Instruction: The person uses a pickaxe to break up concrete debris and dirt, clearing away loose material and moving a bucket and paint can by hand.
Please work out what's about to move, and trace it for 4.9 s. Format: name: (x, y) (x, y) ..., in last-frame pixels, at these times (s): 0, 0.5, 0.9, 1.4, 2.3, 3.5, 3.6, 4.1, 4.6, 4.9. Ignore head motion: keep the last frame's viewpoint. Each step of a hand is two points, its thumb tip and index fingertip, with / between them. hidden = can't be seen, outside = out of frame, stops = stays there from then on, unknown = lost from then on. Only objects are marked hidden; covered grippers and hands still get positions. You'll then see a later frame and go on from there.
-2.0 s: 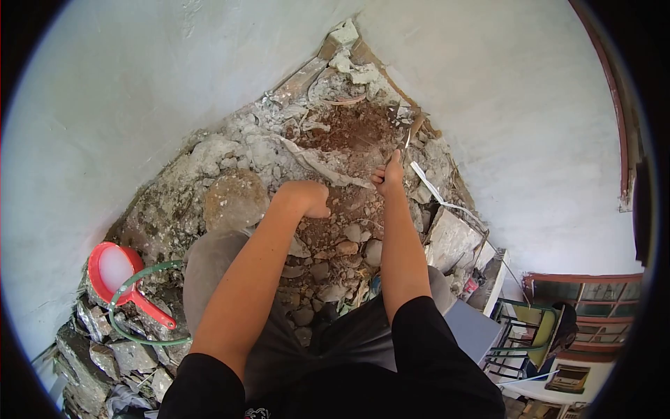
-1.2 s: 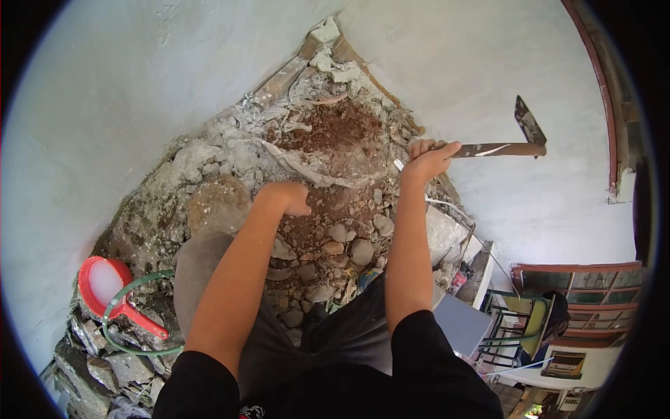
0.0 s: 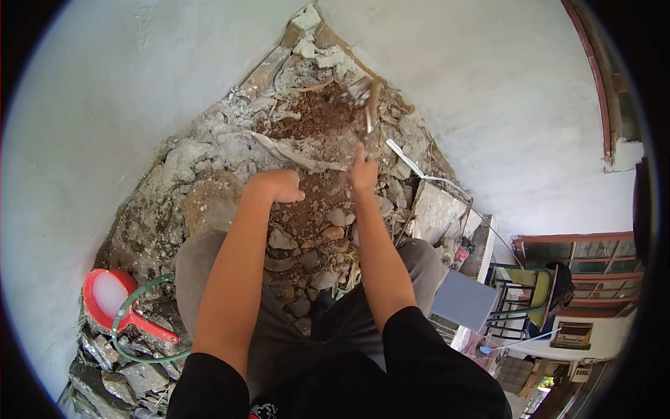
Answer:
small wooden-handled pickaxe: (368, 118) (369, 125) (374, 123) (373, 119) (410, 109) (343, 121) (342, 122) (366, 116) (366, 105) (357, 108)
left hand: (297, 199)/(288, 194) (297, 199)/(286, 195) (298, 201)/(287, 197) (293, 199)/(283, 196) (304, 195)/(295, 188) (292, 206)/(284, 198) (295, 205)/(287, 198) (308, 203)/(298, 197) stops
right hand: (360, 144)/(350, 159) (362, 138)/(350, 154) (361, 138)/(357, 157) (361, 137)/(360, 155) (402, 132)/(400, 149) (339, 140)/(343, 159) (335, 142)/(338, 159) (355, 147)/(353, 156) (365, 125)/(370, 142) (357, 127)/(364, 145)

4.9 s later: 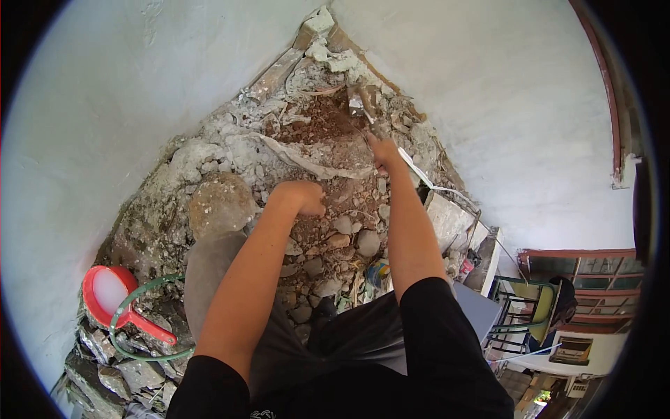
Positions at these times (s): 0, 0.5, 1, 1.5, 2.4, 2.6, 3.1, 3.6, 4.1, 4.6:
small wooden-handled pickaxe: (368, 115) (358, 143) (422, 96) (378, 125) (488, 100) (411, 139) (446, 152) (385, 143) (427, 154) (451, 146)
left hand: (318, 213)/(306, 209) (311, 208)/(300, 200) (307, 211)/(296, 204) (292, 209)/(281, 202) (315, 205)/(304, 199) (310, 204)/(297, 198) (303, 205)/(292, 197) (302, 208)/(294, 200) (316, 208)/(307, 198) (327, 210)/(317, 203)
right hand: (368, 134)/(375, 153) (360, 171)/(369, 181) (411, 124)/(411, 130) (377, 147)/(390, 157) (460, 125)/(445, 141) (388, 152)/(375, 169) (418, 148)/(405, 162) (360, 157)/(363, 166) (383, 156)/(383, 168) (408, 154)/(407, 165)

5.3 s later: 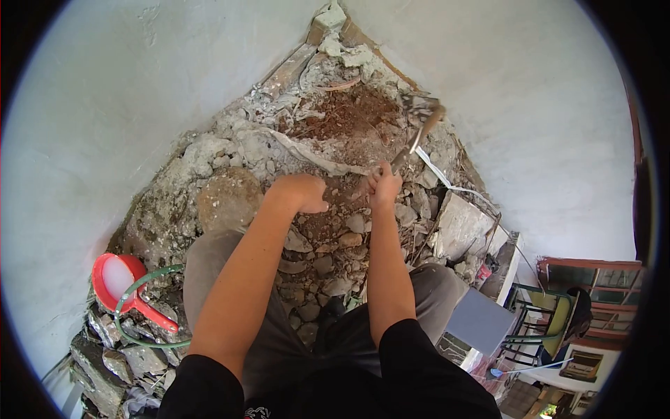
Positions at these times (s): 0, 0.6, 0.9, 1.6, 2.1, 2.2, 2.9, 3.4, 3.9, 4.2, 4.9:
small wooden-handled pickaxe: (416, 139) (398, 142) (413, 146) (411, 144) (447, 158) (399, 136) (453, 139) (398, 149) (443, 137) (414, 139) (440, 146)
left hand: (320, 205)/(306, 203) (304, 207)/(295, 199) (312, 210)/(303, 202) (304, 210)/(296, 200) (304, 207)/(296, 200) (305, 206)/(298, 199) (323, 205)/(314, 196) (312, 206)/(303, 198) (318, 206)/(312, 196) (307, 204)/(300, 196) (313, 206)/(307, 196)
right hand: (383, 160)/(385, 168) (366, 162)/(369, 171) (388, 157)/(387, 165) (386, 154)/(387, 163) (402, 151)/(402, 162) (366, 162)/(371, 167) (408, 148)/(408, 158) (360, 167)/(364, 174) (418, 144)/(416, 155) (383, 151)/(382, 162) (395, 149)/(394, 154)

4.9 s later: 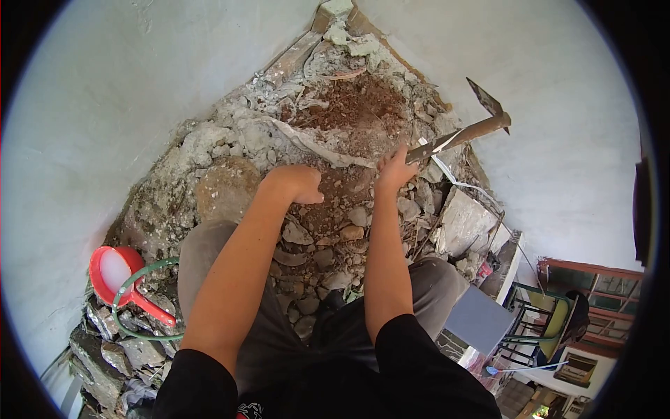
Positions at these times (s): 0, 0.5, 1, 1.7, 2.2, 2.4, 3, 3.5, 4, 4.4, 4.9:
small wooden-handled pickaxe: (448, 141) (385, 104) (404, 140) (408, 135) (474, 140) (403, 136) (362, 129) (360, 131) (366, 134) (362, 151) (484, 62)
left hand: (315, 199)/(309, 188) (306, 199)/(299, 192) (303, 200)/(295, 193) (302, 198)/(292, 191) (311, 198)/(305, 189) (310, 198)/(301, 191) (303, 197)/(295, 190) (307, 201)/(296, 194) (304, 206)/(293, 197) (305, 207)/(296, 197) (319, 203)/(311, 194)
right hand: (401, 142)/(400, 147) (354, 137)/(357, 146) (369, 148)/(369, 160) (369, 151)/(370, 158) (427, 133)/(425, 148) (376, 148)/(377, 159) (342, 164)/(344, 170) (342, 165)/(347, 174) (341, 165)/(346, 176) (338, 183)/(340, 193) (438, 83)/(433, 104)

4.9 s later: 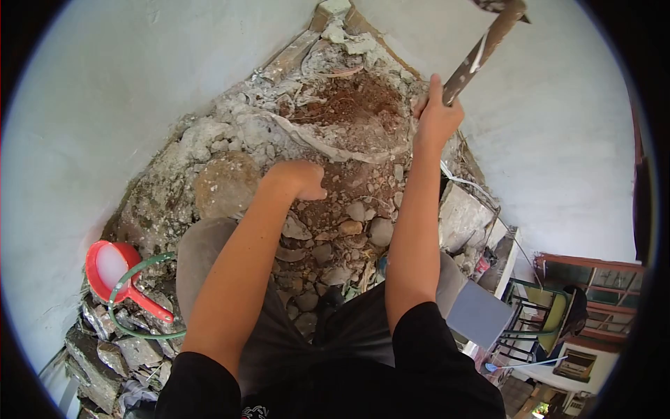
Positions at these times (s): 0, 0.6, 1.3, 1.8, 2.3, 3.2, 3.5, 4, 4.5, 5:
small wooden-handled pickaxe: (478, 56) (386, 123) (419, 85) (399, 80) (393, 115) (498, 145) (545, 152) (544, 147) (542, 136) (538, 123)
left hand: (319, 194)/(311, 185) (313, 191)/(302, 183) (313, 196)/(305, 186) (320, 195)/(309, 190) (312, 193)/(304, 184) (287, 172)/(291, 142) (321, 157)/(319, 127) (304, 143)/(298, 131) (294, 126)/(284, 135) (307, 162)/(304, 139)
right hand: (435, 75)/(431, 95) (373, 157)/(377, 164) (391, 113)/(392, 122) (375, 116)/(381, 124) (371, 143)/(375, 151) (478, 179)/(475, 187) (520, 174)/(512, 178) (485, 148)/(481, 164) (289, 135)/(300, 126) (491, 109)/(483, 129)

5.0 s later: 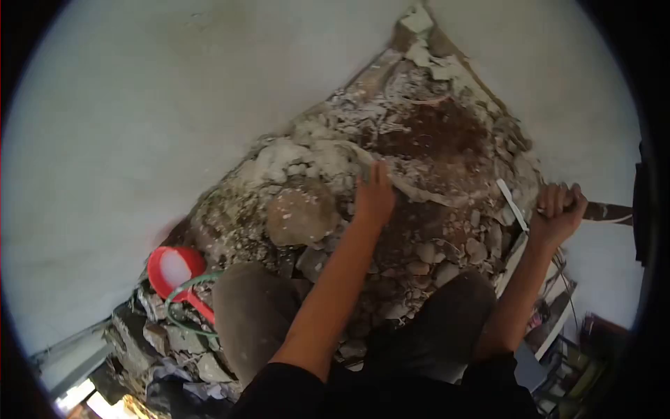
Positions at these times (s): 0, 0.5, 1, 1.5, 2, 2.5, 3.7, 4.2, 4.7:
small wooden-handled pickaxe: (620, 215) (617, 165) (473, 153) (515, 121) (546, 115) (516, 130) (483, 157) (581, 296) hidden
left hand: (385, 202)/(384, 176) (382, 208)/(384, 171) (384, 209)/(386, 170) (384, 208)/(385, 172) (384, 209)/(385, 175) (382, 208)/(383, 176) (381, 202)/(384, 173) (362, 267)/(365, 219) unknown
right hand: (579, 186)/(567, 209) (579, 158)/(576, 184) (455, 174)/(455, 183) (497, 149)/(498, 157) (517, 146)/(519, 158) (498, 163)/(501, 173) (461, 184)/(460, 192) (558, 321)/(552, 333) unknown

